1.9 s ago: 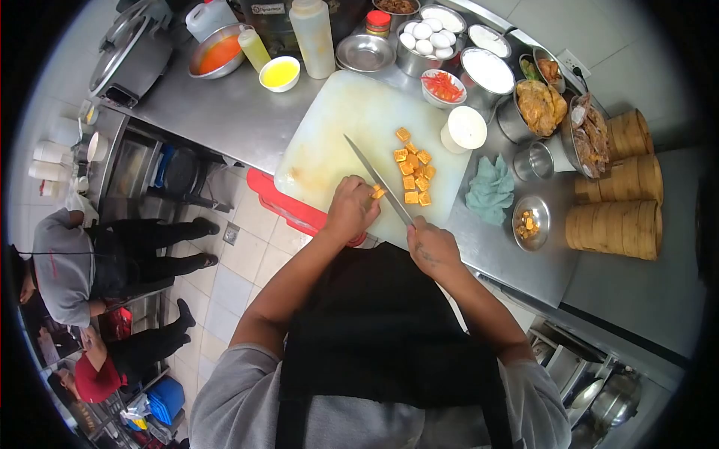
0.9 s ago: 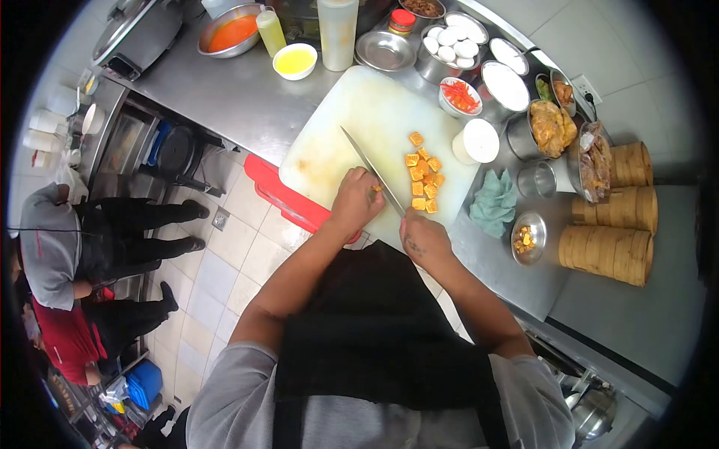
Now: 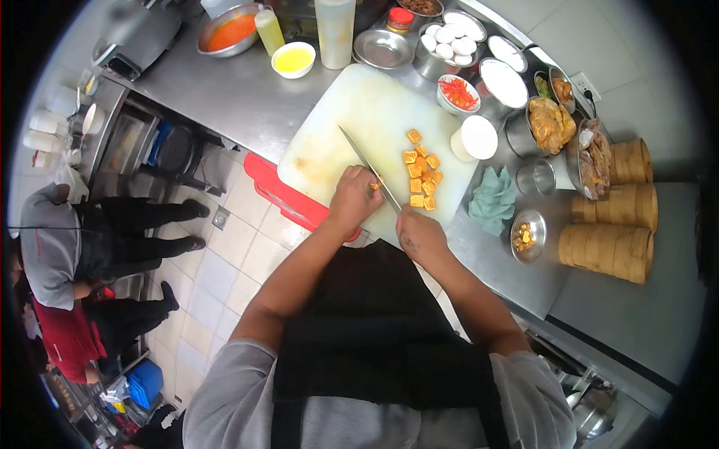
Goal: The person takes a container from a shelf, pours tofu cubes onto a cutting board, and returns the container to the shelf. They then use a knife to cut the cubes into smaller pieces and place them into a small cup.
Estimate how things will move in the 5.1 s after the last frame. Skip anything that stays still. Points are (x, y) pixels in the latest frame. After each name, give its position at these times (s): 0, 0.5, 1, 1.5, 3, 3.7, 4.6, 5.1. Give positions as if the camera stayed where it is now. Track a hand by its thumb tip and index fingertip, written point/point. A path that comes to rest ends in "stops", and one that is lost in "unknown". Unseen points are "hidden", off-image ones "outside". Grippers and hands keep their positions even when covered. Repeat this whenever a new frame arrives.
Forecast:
large kitchen knife with yellow handle: (386, 192) (448, 204) (503, 228) (490, 219) (411, 233) (402, 216) (399, 212) (427, 215)
golden tofu cube: (374, 186) (378, 180) (483, 142) stops
golden tofu cube: hidden hidden hidden (422, 165) (380, 190) (377, 185) (374, 179) (372, 175)
left hand: (376, 186)/(373, 179) (386, 180)/(385, 169) (474, 125)/(470, 117) (420, 171)/(425, 158) (378, 193)/(377, 185) (376, 190)/(374, 182) unknown
right hand: (402, 218)/(407, 218) (454, 233)/(459, 238) (496, 257)/(492, 262) (484, 251)/(482, 257) (424, 258)/(431, 260) (416, 241)/(422, 243) (415, 235)/(418, 236) (438, 242)/(445, 247)

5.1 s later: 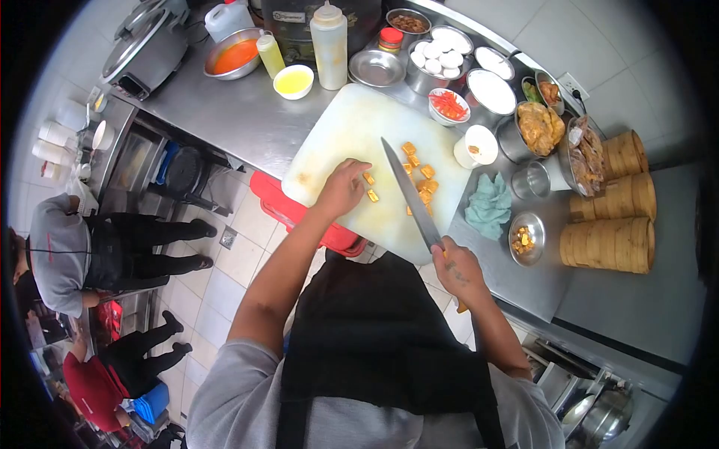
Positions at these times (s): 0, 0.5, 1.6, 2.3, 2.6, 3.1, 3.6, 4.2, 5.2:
large kitchen knife with yellow handle: (422, 220) (428, 226) (391, 205) (390, 208) (383, 197) (386, 196) (485, 213) (511, 240) (435, 218)
golden tofu cube: (370, 186) (376, 193) (379, 199) (379, 200) (378, 200) (376, 199) (386, 194) (490, 150) hidden
golden tofu cube: (413, 161) (413, 161) (413, 161) (413, 161) (413, 161) (413, 161) (413, 161) hidden (371, 203)
left hand: (360, 179)/(366, 167) (371, 197)/(378, 187) (380, 205)/(375, 193) (378, 204)/(375, 195) (378, 204)/(376, 196) (378, 203)/(374, 194) (391, 196)/(390, 187) (485, 132)/(482, 126) (369, 202)/(367, 198)
right hand: (434, 246)/(442, 250) (439, 249)/(445, 254) (405, 229)/(413, 234) (404, 228)/(411, 233) (398, 219)/(405, 222) (397, 211)/(405, 215) (483, 237)/(483, 242) (503, 266)/(499, 273) (444, 247)/(448, 253)

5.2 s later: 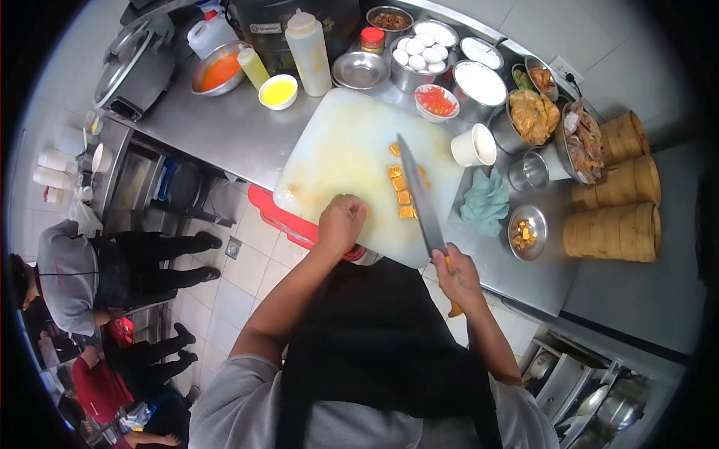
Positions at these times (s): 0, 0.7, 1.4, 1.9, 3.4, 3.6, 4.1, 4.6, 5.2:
large kitchen knife with yellow handle: (427, 220) (377, 220) (373, 216) (372, 209) (388, 221) (388, 224) (381, 217) (373, 205) (431, 208)
left hand: (359, 208)/(357, 204) (365, 219)/(364, 211) (366, 216)/(364, 208) (366, 215)/(362, 207) (371, 216)/(370, 209) (371, 216)/(369, 211) (371, 214)/(368, 209) (372, 212)/(367, 208) (375, 206)/(376, 188)
right hand: (437, 249)/(443, 254) (392, 240)/(401, 245) (392, 240)/(396, 238) (385, 225)/(392, 225) (404, 246)/(413, 250) (403, 247)/(411, 250) (395, 239)/(404, 241) (385, 227)/(393, 227) (439, 236)/(446, 242)

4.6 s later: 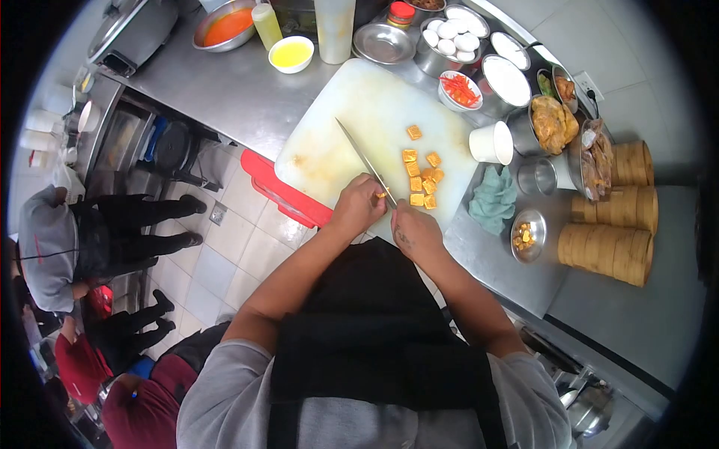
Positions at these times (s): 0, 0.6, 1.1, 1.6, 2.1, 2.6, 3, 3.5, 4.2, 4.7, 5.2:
large kitchen knife with yellow handle: (384, 189) (448, 202) (518, 247) (521, 264) (514, 238) (506, 239) (489, 220) (414, 220) (398, 215) (393, 205) (386, 196)
white paper cup: (491, 144) (491, 144) (491, 144) (478, 128) (478, 126) (471, 130) stops
golden tofu cube: (382, 194) (384, 187) (490, 157) (484, 134) (480, 136) hidden hidden hidden hidden hidden hidden
golden tofu cube: (413, 132) (413, 132) (413, 132) (414, 133) (414, 133) (414, 133) (380, 130) (383, 197) (382, 200) (381, 197) (378, 193)
left hand: (382, 196)/(378, 191) (387, 190)/(390, 171) (496, 168)/(498, 154) (483, 141)/(476, 128) (468, 138)/(470, 131) (418, 140)/(422, 122) (385, 134)/(386, 123) (377, 204)/(377, 194) (377, 203)/(379, 194) (378, 199)/(377, 191) (378, 196)/(375, 188)
right hand: (395, 213)/(402, 214) (454, 232)/(458, 238) (513, 269)/(508, 278) (512, 287)/(506, 294) (511, 263)/(509, 270) (502, 263)/(500, 271) (485, 256)/(484, 262) (426, 244)/(432, 248) (412, 241)/(418, 245) (408, 229)/(413, 233) (402, 218)/(407, 219)

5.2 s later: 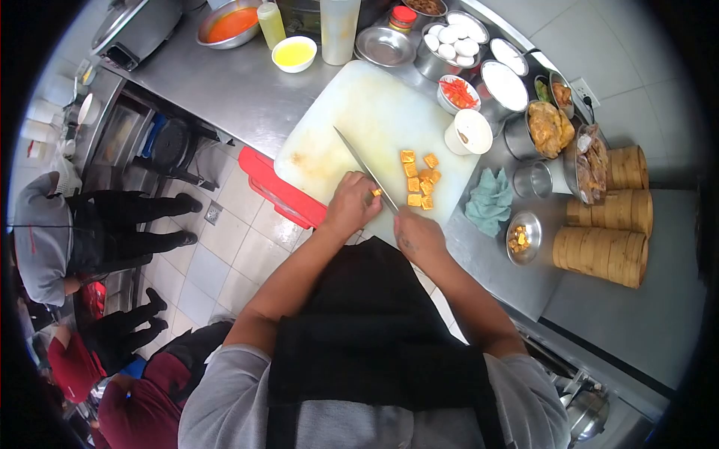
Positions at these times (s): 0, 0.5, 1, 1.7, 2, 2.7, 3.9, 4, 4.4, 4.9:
large kitchen knife with yellow handle: (384, 195) (395, 207) (426, 208) (413, 229) (413, 228) (414, 216) (390, 195) (382, 183) (389, 194) (392, 198)
left hand: (376, 195)/(374, 187) (373, 188)/(371, 180) (370, 188)/(377, 170) (375, 194)/(378, 184) stops
right hand: (399, 218)/(404, 218) (409, 229)/(417, 230) (436, 235)/(440, 238) (423, 252)/(429, 256) (425, 251)/(431, 255) (426, 245)/(432, 250) (397, 218)/(404, 222) (392, 207)/(398, 211) (399, 219)/(407, 223) (403, 220)/(409, 223)

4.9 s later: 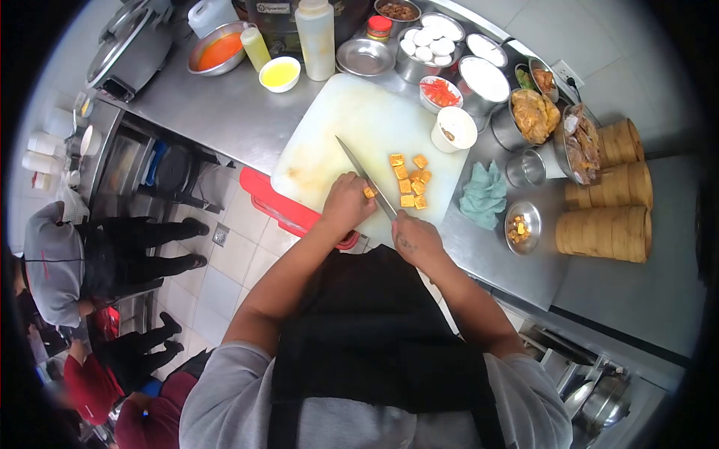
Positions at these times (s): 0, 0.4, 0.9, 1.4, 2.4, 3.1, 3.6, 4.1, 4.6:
large kitchen knife with yellow handle: (384, 201) (445, 202) (479, 223) (488, 227) (472, 225) (415, 232) (398, 209) (392, 206) (384, 198)
golden tofu cube: (368, 192) (374, 193) (369, 186) (382, 165) (452, 128) hidden hidden hidden hidden
golden tofu cube: (397, 159) (397, 159) (397, 159) (397, 159) (360, 160) (366, 183) (374, 187) stops
left hand: (370, 198)/(368, 187) (380, 194)/(380, 180) (382, 192)/(385, 181) (396, 175)/(393, 172) (363, 164)/(364, 154) (361, 185)/(359, 170) (370, 195)/(369, 183) stops
right hand: (397, 221)/(404, 224) (452, 228)/(457, 233) (481, 246)/(483, 253) (489, 251)/(490, 258) (478, 247)/(479, 253) (427, 252)/(434, 256) (413, 234)/(419, 237) (409, 231)/(416, 236) (398, 219)/(404, 225)

